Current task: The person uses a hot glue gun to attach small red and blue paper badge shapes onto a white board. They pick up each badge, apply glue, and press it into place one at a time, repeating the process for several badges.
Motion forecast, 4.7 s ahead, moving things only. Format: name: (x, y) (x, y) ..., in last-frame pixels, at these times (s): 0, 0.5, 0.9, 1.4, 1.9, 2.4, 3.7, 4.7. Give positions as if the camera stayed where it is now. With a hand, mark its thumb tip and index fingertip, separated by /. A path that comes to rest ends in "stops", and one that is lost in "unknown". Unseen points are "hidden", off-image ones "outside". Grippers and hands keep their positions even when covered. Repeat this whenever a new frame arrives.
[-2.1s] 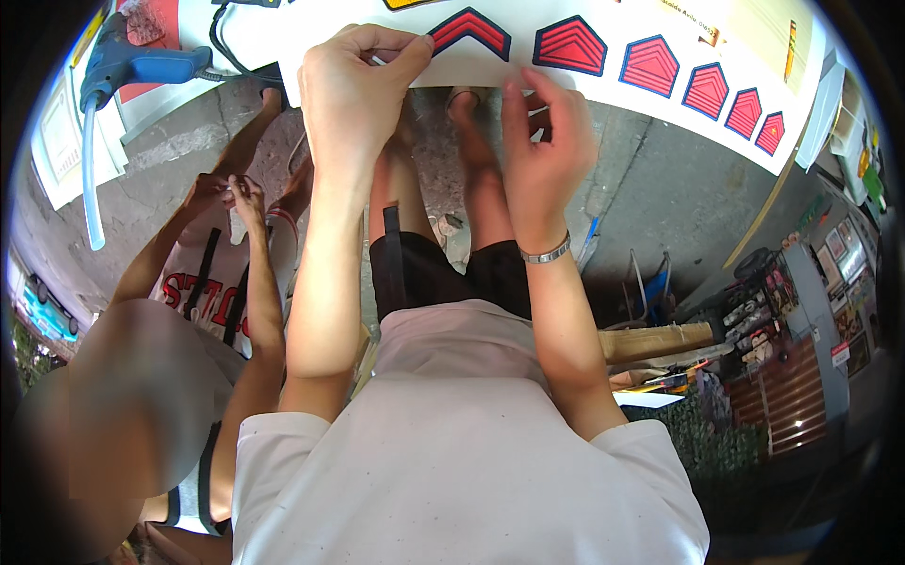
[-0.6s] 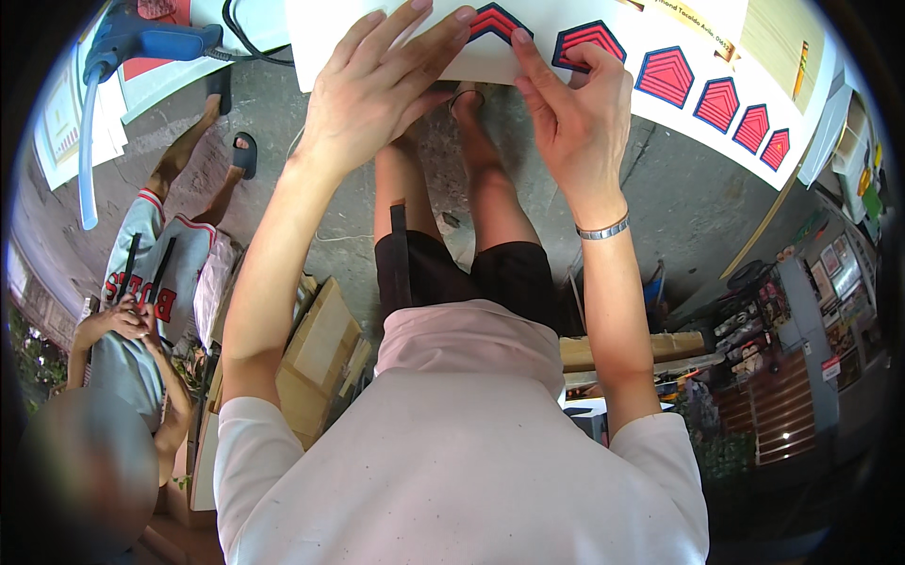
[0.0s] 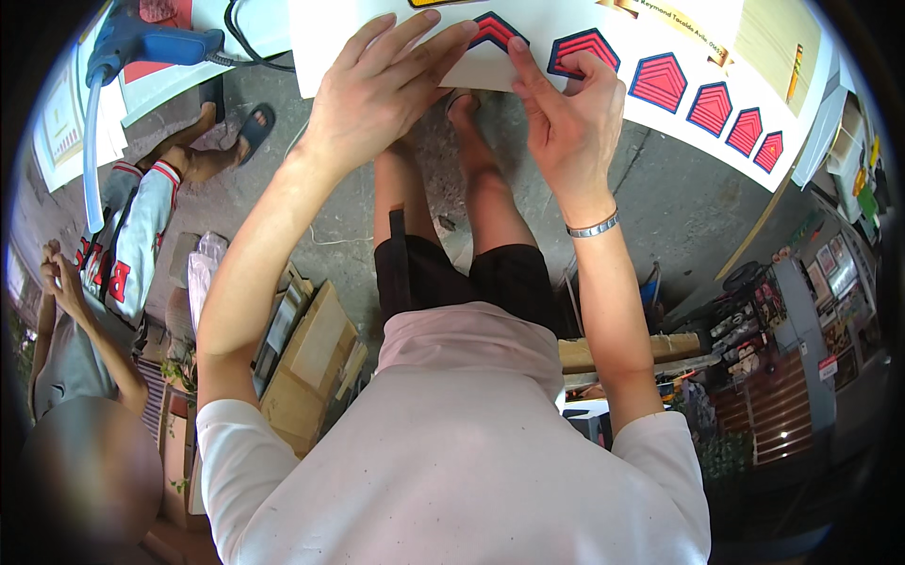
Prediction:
left hand: (432, 88)/(460, 42) (443, 90)/(491, 33) (438, 87)/(487, 35) (438, 89)/(486, 35) (446, 92)/(481, 38) (455, 97)/(490, 39) (449, 92)/(470, 46) (452, 48)/(461, 52)
right hand: (524, 85)/(512, 45) (518, 99)/(512, 56) (520, 95)/(510, 55) (522, 99)/(513, 57) (508, 87)/(498, 41) (512, 98)/(508, 50) (514, 107)/(511, 57) (502, 91)/(503, 37)

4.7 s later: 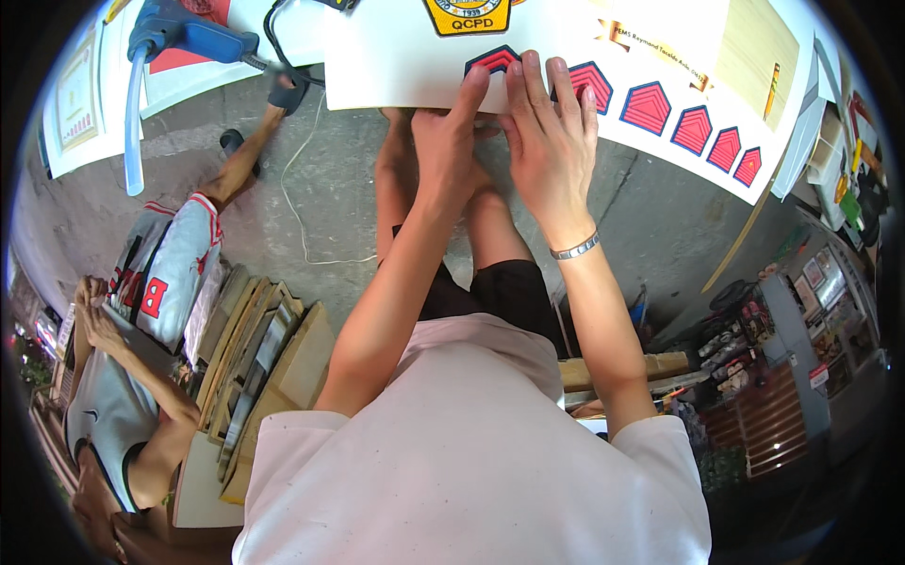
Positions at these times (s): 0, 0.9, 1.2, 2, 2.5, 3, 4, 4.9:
left hand: (467, 75)/(472, 79) (484, 66)/(477, 64) (481, 68)/(465, 54) (480, 65)/(464, 53) (434, 73)/(455, 64) (479, 65)/(483, 68) (442, 75)/(464, 91) (534, 161)/(499, 162)
right hand: (508, 116)/(512, 68) (500, 63)/(539, 64) (498, 64)/(540, 65) (524, 85)/(562, 83) (519, 75)/(564, 78) (506, 70)/(554, 75) (507, 58)/(556, 67) (503, 69)/(550, 72)

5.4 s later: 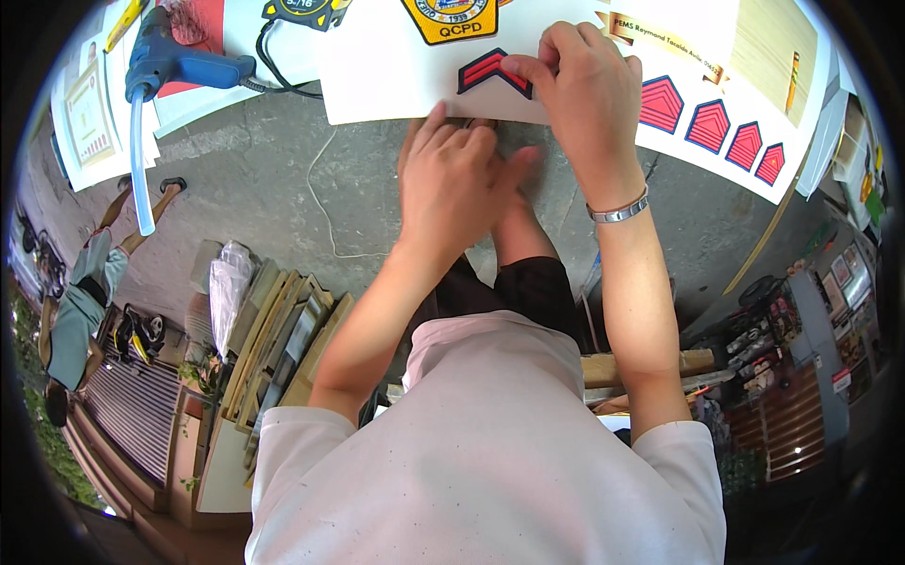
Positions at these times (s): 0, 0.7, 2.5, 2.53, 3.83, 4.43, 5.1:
left hand: (517, 152)/(485, 158) (474, 59)/(479, 64) unknown
right hand: (505, 61)/(551, 63) (518, 113)/(511, 65) (576, 265)/(577, 268) (575, 261)/(575, 265) (208, 332)/(206, 330) outside unknown

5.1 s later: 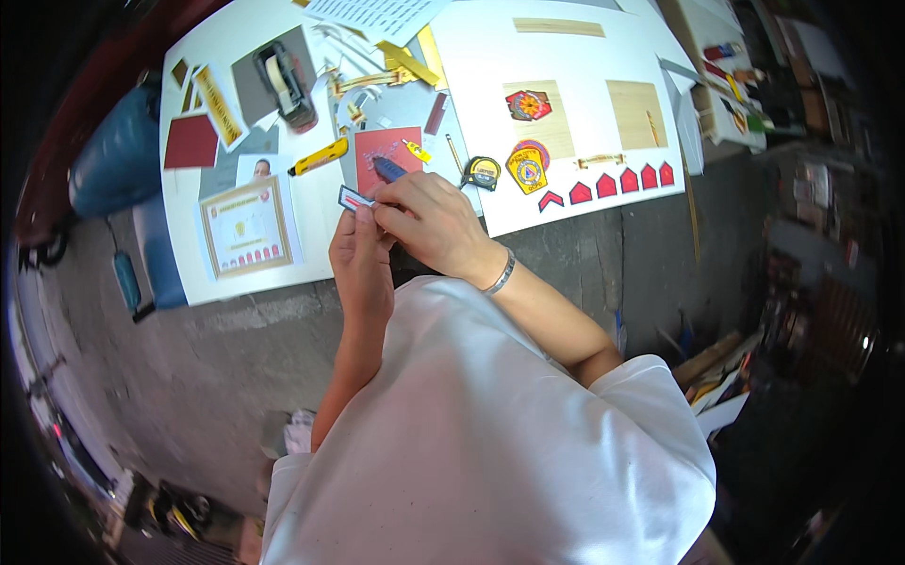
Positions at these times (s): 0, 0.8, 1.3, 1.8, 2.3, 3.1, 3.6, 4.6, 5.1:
red and blue single-stripe chevron badge: (355, 199) (315, 224) (317, 232) (324, 262) (346, 249) (328, 208) (323, 210) (338, 216) (338, 220)
small yellow glue tube: (417, 151) (417, 151) (417, 151) (417, 151) (417, 130) (328, 217) (320, 222) (326, 234) (342, 213)
left hand: (358, 207)/(381, 192) (318, 223)/(320, 213) (318, 231)/(310, 223) (325, 274)/(321, 266) (344, 266)/(341, 255) (331, 227)/(330, 198) (328, 229)/(326, 198) (341, 235)/(336, 203) (332, 241)/(333, 222)
right hand: (388, 228)/(379, 215) (524, 218)/(546, 202) (535, 220)/(550, 201) (425, 146)/(429, 139) (418, 133)/(426, 131) (366, 211)/(365, 203) (365, 212)/(365, 204) (376, 220)/(376, 210) (400, 198)/(393, 184)

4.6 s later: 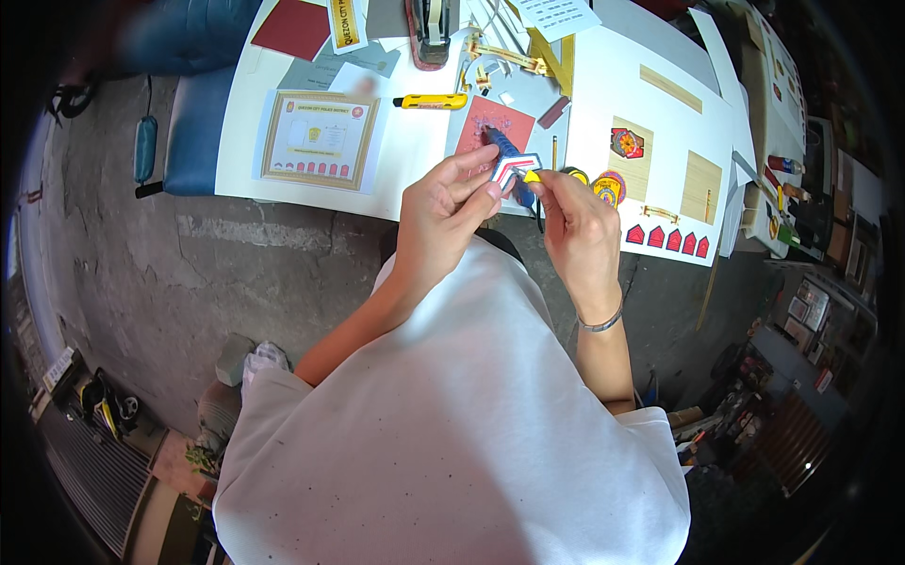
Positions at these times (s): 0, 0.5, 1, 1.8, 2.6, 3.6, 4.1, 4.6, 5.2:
red and blue single-stripe chevron badge: (509, 165) (485, 167) (394, 185) (410, 156) (424, 146) (443, 146) stops
blue hot glue gun: (511, 157) (511, 157) (511, 157) (511, 160) (546, 186) (519, 198) (524, 197) (530, 191) (540, 187)
small yellow glue tube: (530, 178) (551, 167) (523, 131) stops
left hand: (497, 183)/(492, 152) (467, 184)/(464, 166) (386, 208)/(387, 200) (397, 183)/(397, 179) (399, 169)/(400, 166) (422, 172)/(421, 164) stops
right hand: (537, 186)/(541, 178) (558, 177)/(560, 162) (521, 132)/(521, 128) (506, 191)/(517, 174) (537, 223)/(533, 197) (522, 240)/(515, 219) (526, 239)/(517, 219) (531, 235)/(521, 215) (534, 227)/(529, 215)

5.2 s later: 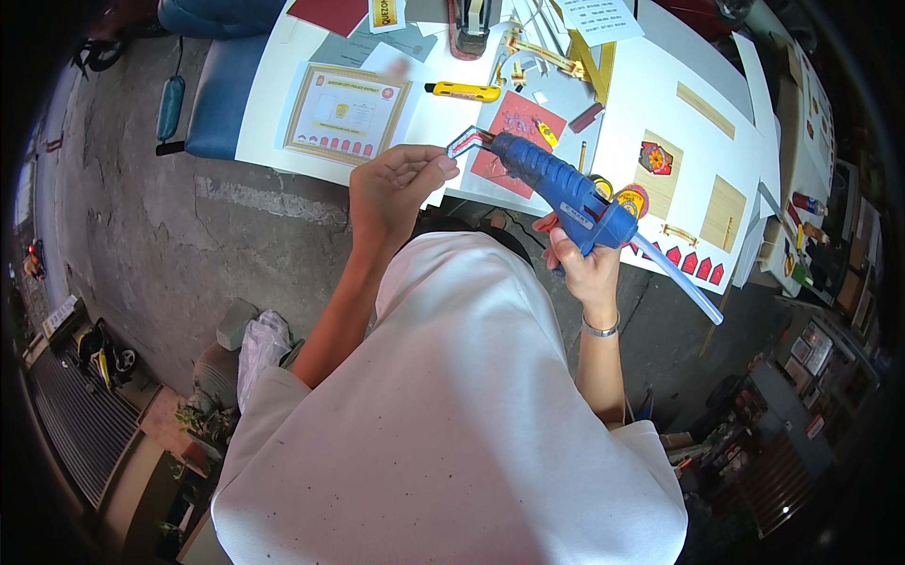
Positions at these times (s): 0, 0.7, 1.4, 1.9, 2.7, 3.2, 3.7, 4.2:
red and blue single-stripe chevron badge: (471, 136) (470, 136) (469, 136) (416, 113) (436, 120) (586, 262) (621, 365) (621, 349)
blue hot glue gun: (564, 191) (568, 197) (568, 201) (543, 163) (530, 160) stops
left hand: (440, 162)/(440, 152) (442, 161)/(441, 154) (438, 163)/(438, 154) (391, 142)/(392, 139) (406, 147)/(404, 139) (551, 285)/(560, 279) (600, 348)/(604, 340) (615, 334)/(618, 327)
right hand: (553, 231)/(550, 218) (557, 240)/(554, 226) (556, 243)/(555, 227) (530, 188)/(538, 185) (510, 222)/(525, 226) (564, 287)/(570, 284) (613, 380)/(613, 379) (619, 363)/(620, 363)

